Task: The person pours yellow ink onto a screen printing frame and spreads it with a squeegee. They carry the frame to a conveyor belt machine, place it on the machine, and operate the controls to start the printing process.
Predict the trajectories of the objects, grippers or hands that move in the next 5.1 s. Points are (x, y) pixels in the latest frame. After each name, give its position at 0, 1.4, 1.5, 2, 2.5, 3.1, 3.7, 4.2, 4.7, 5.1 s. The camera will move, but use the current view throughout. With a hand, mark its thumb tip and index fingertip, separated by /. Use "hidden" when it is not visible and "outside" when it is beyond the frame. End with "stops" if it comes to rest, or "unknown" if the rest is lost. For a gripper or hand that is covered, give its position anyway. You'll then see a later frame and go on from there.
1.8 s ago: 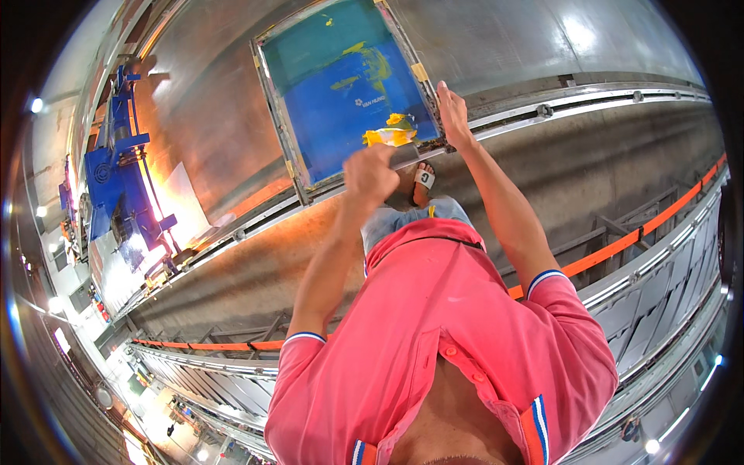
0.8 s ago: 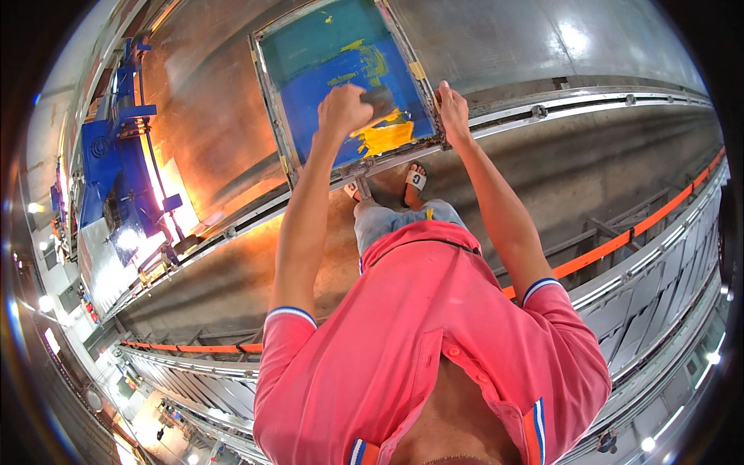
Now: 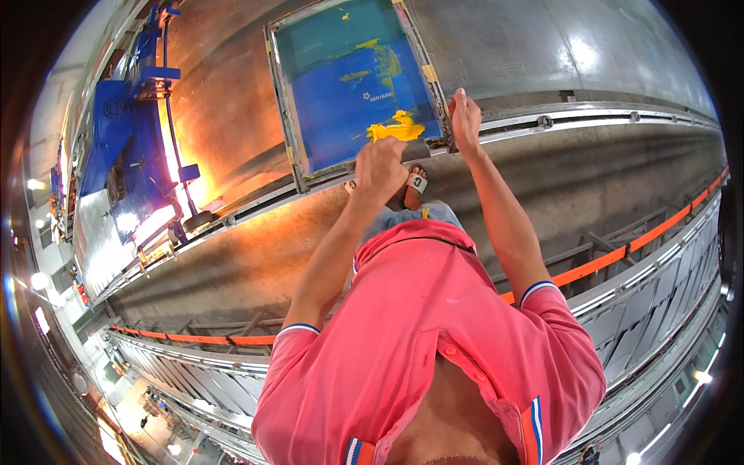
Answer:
dark squeegee with yellow ink edge: (407, 149) (404, 59) (413, 67) (370, 135) (366, 112) (374, 149) (388, 111) (375, 104) (366, 141) (389, 107)
left hand: (396, 161)/(403, 146) (207, 234)/(208, 231) (208, 234)/(208, 230) (348, 201)/(356, 200) (367, 188)/(376, 193) stops
right hand: (459, 91)/(451, 104) (419, 69)/(429, 63) (424, 79)/(430, 67) (398, 135)/(380, 127) (379, 110)/(371, 95) (393, 149)/(386, 138) (398, 108)/(390, 95) (385, 96)/(378, 83) (386, 145)/(383, 135) (394, 101)/(389, 93)

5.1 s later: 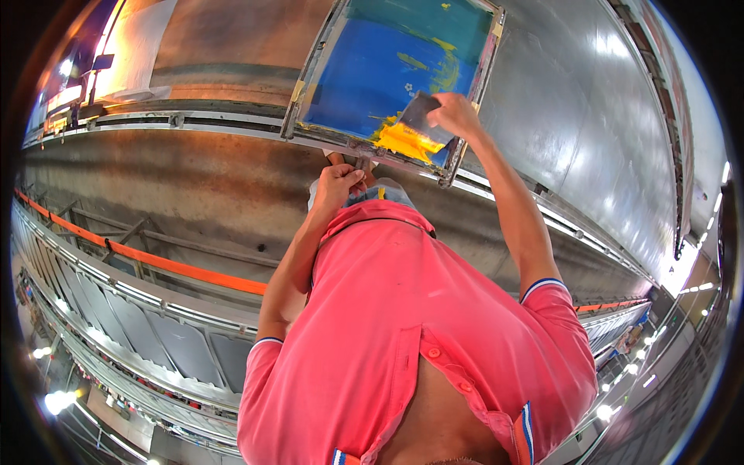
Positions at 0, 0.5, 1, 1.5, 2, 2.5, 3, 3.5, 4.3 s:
dark squeegee with yellow ink edge: (423, 119) (405, 157) (400, 120) (423, 137) (421, 127) (423, 116) (403, 125) (428, 114) (422, 112)
right hand: (433, 120)/(430, 106) (416, 177)/(415, 163) (406, 118)/(406, 103) (441, 140)/(443, 132) (435, 130)/(436, 119) (440, 120)/(442, 109) (420, 134)/(421, 121) (441, 116)/(442, 107) (435, 111)/(436, 102)

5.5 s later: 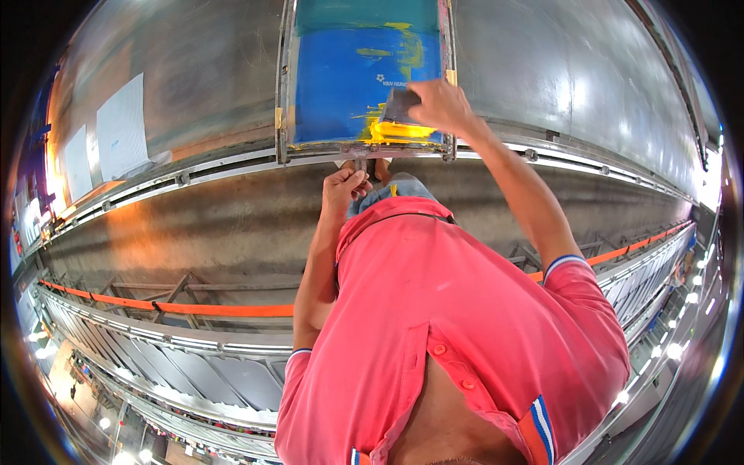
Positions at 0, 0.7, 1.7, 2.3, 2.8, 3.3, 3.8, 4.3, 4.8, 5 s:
dark squeegee with yellow ink edge: (402, 110) (384, 118) (444, 138) (371, 140) (196, 233) (157, 309) (131, 324) (109, 302) stops
screen printing frame with blue-green mesh: (366, 60) (365, 62) (373, 62) (372, 43) stops
left hand: (361, 173)/(365, 179) (358, 174)/(364, 178) (367, 178)/(372, 181) (388, 191)/(371, 162) (198, 249)/(197, 225) (163, 318)/(157, 304) (134, 329)/(131, 321) (110, 309)/(111, 299) stops
right hand: (417, 110)/(415, 99) (390, 103)/(388, 100) (457, 132)/(452, 126) (387, 181)/(368, 169) (296, 205)/(291, 188) (194, 205)/(199, 203) (135, 149)/(131, 130) (137, 153)/(132, 134) stops

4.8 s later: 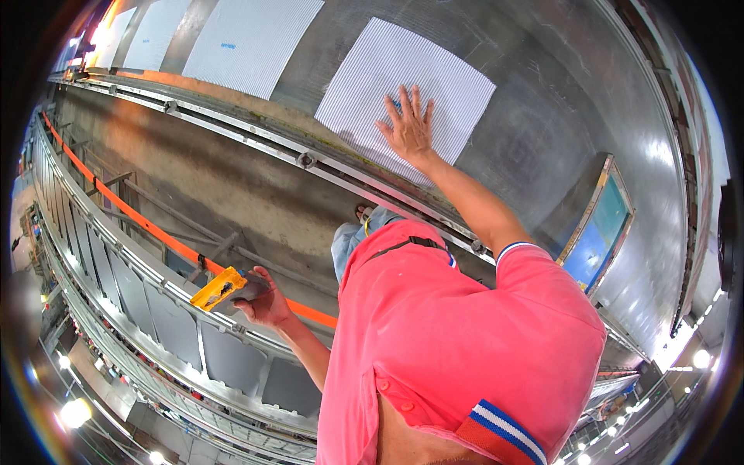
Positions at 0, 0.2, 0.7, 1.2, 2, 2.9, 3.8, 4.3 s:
dark squeegee with yellow ink edge: (229, 288) (231, 289) (238, 288) (346, 256) (543, 247) (455, 133) (324, 98) (393, 123)
screen printing frame with blue-green mesh: (599, 227) (599, 227) (599, 227) (599, 227) (586, 241) (543, 147) (422, 85) (414, 85)
left hand: (235, 306)/(228, 285) (236, 306)/(230, 285) (247, 305)/(240, 285) (343, 272)/(350, 245) (546, 239)/(540, 231) (441, 119)/(444, 112) (310, 89)/(311, 83) (365, 126)/(370, 104)
right hand: (379, 125)/(388, 99) (388, 129)/(397, 105) (463, 179)/(462, 189) (522, 288)/(545, 276) (599, 263)/(598, 263) (576, 195)/(580, 198) (483, 128)/(498, 129) (480, 120)/(495, 125)

